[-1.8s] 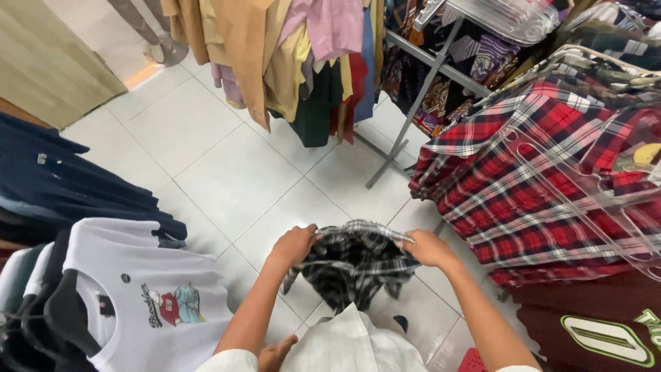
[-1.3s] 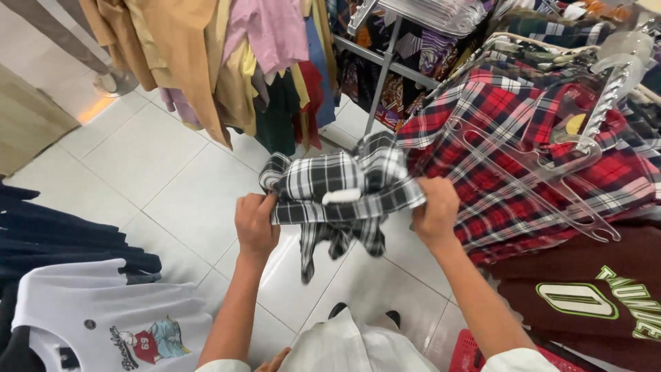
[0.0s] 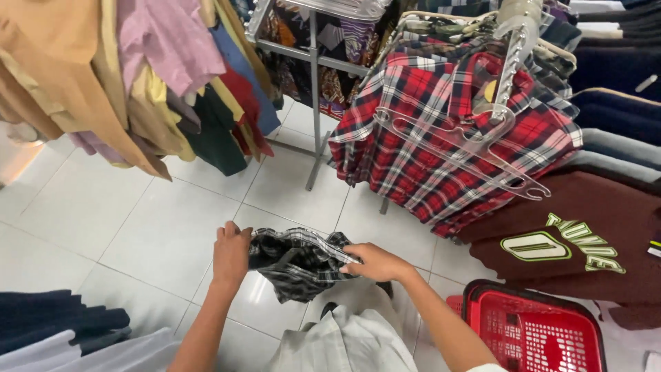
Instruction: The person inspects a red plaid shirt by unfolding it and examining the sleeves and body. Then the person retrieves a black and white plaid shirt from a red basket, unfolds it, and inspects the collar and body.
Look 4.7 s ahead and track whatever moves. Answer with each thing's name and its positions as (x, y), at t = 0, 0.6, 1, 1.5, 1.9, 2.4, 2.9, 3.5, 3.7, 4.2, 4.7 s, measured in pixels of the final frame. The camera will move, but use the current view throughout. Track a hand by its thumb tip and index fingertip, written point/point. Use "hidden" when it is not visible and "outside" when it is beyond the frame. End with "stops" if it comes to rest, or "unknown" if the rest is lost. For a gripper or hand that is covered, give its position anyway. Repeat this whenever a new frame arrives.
black and white plaid shirt: (299, 263) (330, 218) (311, 199) (326, 184) (314, 189) (277, 232) (277, 269) (306, 264) (306, 267) (273, 270) (319, 232)
clear plastic hanger: (467, 150) (467, 150) (440, 147) (393, 147) (354, 206) (324, 256) (317, 262) (342, 264) (335, 268) (291, 254) (299, 238)
left hand: (249, 241)/(250, 233) (286, 199)/(287, 209) (272, 186)/(275, 195) (296, 175)/(291, 187) (278, 186)/(275, 191) (306, 234)/(304, 233) (268, 252)/(262, 220) (301, 260)/(295, 253) (297, 270)/(287, 263) (247, 277)/(230, 270) (285, 258)/(273, 260)
right hand: (346, 268)/(342, 259) (491, 163)/(487, 155) (480, 172)/(484, 184) (439, 170)/(422, 153) (412, 225)/(394, 221) (338, 268)/(334, 261) (351, 276)/(339, 268) (377, 270)/(357, 258) (371, 237)/(368, 212) (351, 226)/(350, 227) (318, 265)/(311, 255)

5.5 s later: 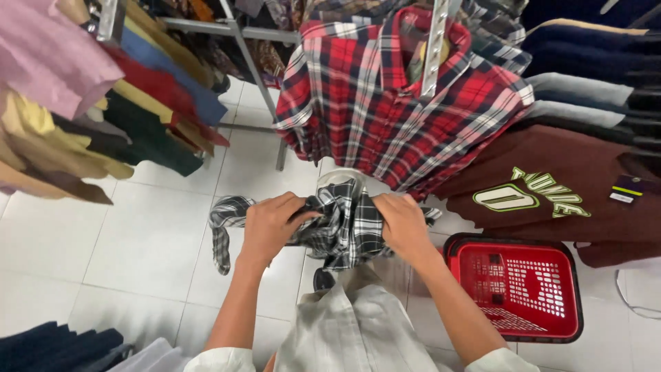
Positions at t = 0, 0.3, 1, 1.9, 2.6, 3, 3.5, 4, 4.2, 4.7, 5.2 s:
black and white plaid shirt: (336, 225) (393, 173) (402, 142) (391, 142) (370, 182) (385, 166) (381, 164) (365, 175) (363, 184) (364, 184) (358, 188)
clear plastic hanger: (349, 198) (419, 130) (409, 134) (382, 129) (404, 147) stops
left hand: (318, 212)/(304, 209) (377, 137)/(368, 129) (330, 126)/(341, 113) (361, 125)/(361, 115) (264, 247)/(248, 246) (300, 273)/(289, 273) (341, 216)/(339, 208) (345, 200)/(343, 188) (335, 203)/(338, 200) (332, 243)/(333, 243) (337, 251)/(343, 245)
right hand: (385, 208)/(372, 208) (461, 160)/(439, 150) (473, 140)/(458, 128) (430, 134)/(426, 125) (442, 226)/(447, 223) (385, 173)/(391, 177) (386, 203)/(390, 199) (351, 269)/(353, 267) (343, 275)/(345, 274) (341, 254)/(348, 249) (351, 259)/(351, 252)

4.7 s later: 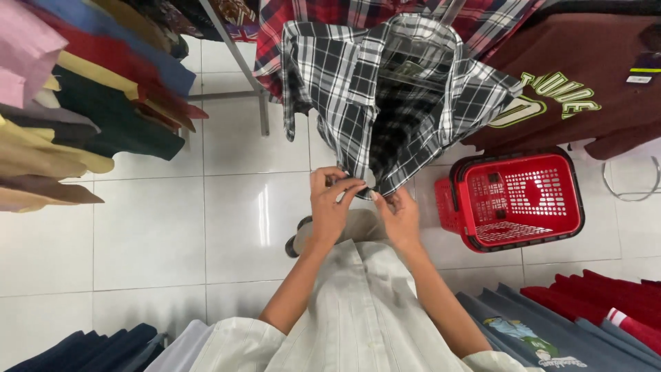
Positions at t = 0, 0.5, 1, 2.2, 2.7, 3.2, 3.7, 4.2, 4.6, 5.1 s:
black and white plaid shirt: (382, 114) (379, 117) (384, 114) (374, 114) (376, 113) (380, 114) (390, 118) (398, 120) (394, 109) (382, 108)
left hand: (361, 184)/(362, 183) (371, 189)/(377, 180) (366, 196)/(370, 186) (353, 187)/(349, 187) (358, 200)/(347, 183) (364, 193)/(364, 170) (373, 124)/(366, 118) (375, 123)/(368, 120) (388, 130)/(382, 131) (391, 151)/(394, 143)
right hand: (370, 194)/(375, 187) (384, 196)/(382, 189) (374, 202)/(377, 197) (362, 192)/(362, 193) (379, 190)/(371, 190) (401, 161)/(401, 162) (407, 194)/(407, 192) (406, 189)/(408, 190) (406, 160)/(410, 160) (402, 154)/(399, 154)

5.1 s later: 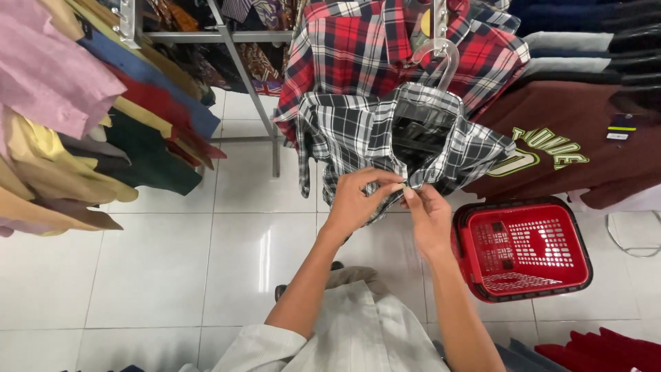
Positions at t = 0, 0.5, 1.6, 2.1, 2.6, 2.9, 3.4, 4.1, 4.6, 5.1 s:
black and white plaid shirt: (393, 150) (399, 152) (419, 136) (431, 135) (437, 131) (437, 129) (435, 129) (437, 127) (440, 129) (431, 129)
left hand: (400, 186)/(403, 179) (403, 191)/(407, 184) (421, 176)/(403, 173) (435, 176)/(417, 172) (440, 173)/(420, 169) (442, 172)/(423, 168) (444, 169)/(425, 163) (449, 169)/(431, 165) (447, 171)/(428, 168) (438, 172)/(418, 164)
right hand: (410, 192)/(407, 192) (406, 196)/(408, 191) (426, 180)/(425, 186) (438, 175)/(437, 185) (446, 177)/(441, 174) (446, 177)/(443, 172) (445, 175)/(442, 172) (447, 172)/(448, 171) (455, 167)/(450, 162) (458, 155)/(450, 160)

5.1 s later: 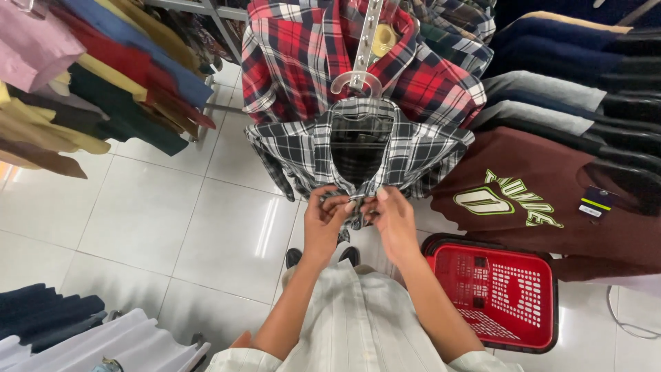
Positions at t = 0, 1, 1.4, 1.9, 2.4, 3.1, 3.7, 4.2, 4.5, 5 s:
black and white plaid shirt: (356, 157) (359, 157) (353, 160) (352, 161) (358, 159) (359, 151) (345, 164) (358, 160) (374, 165) (389, 192)
left hand: (350, 204)/(336, 191) (359, 164)/(362, 164) (353, 180)/(352, 173) (347, 179)/(348, 173) (349, 174)/(341, 157) (334, 118)/(336, 107) (238, 170)/(230, 163) (283, 173)/(277, 170) (277, 137)/(290, 151) (305, 143)/(320, 153)
right hand: (377, 192)/(370, 195) (362, 179)/(357, 185) (366, 176)/(359, 189) (388, 182)/(348, 184) (357, 184)/(353, 190) (395, 138)/(403, 122) (454, 190)/(461, 199) (405, 177)/(426, 181) (406, 192)/(427, 205) (409, 249)/(418, 246)

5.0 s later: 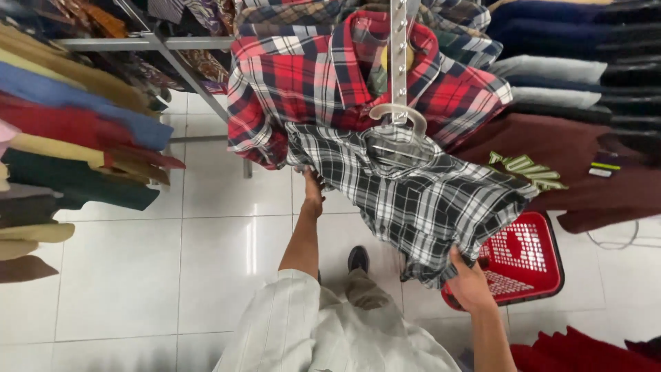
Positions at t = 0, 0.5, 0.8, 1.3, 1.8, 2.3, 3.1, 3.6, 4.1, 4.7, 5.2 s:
black and white plaid shirt: (408, 198) (402, 238) (383, 226) (354, 229) (370, 253) (377, 261) (384, 273) (386, 273) (391, 294) (385, 284) (376, 268)
left hand: (304, 168)/(317, 171) (311, 194)/(338, 209) (325, 228)/(323, 230) (330, 248)/(315, 244) (348, 288)/(303, 247) (364, 310)/(319, 273) (370, 344)/(330, 310) (369, 352)/(335, 313) (374, 359)/(339, 321) (387, 366)/(336, 334) (352, 365)/(337, 354)
right hand: (451, 254)/(454, 246) (453, 296)/(447, 285) (423, 272)/(428, 254) (357, 251)/(373, 252) (382, 279)/(409, 256) (394, 296)/(415, 264) (419, 332)/(406, 308) (424, 320)/(420, 299) (417, 353)/(417, 319) (397, 346)/(402, 313) (401, 351)/(410, 315)

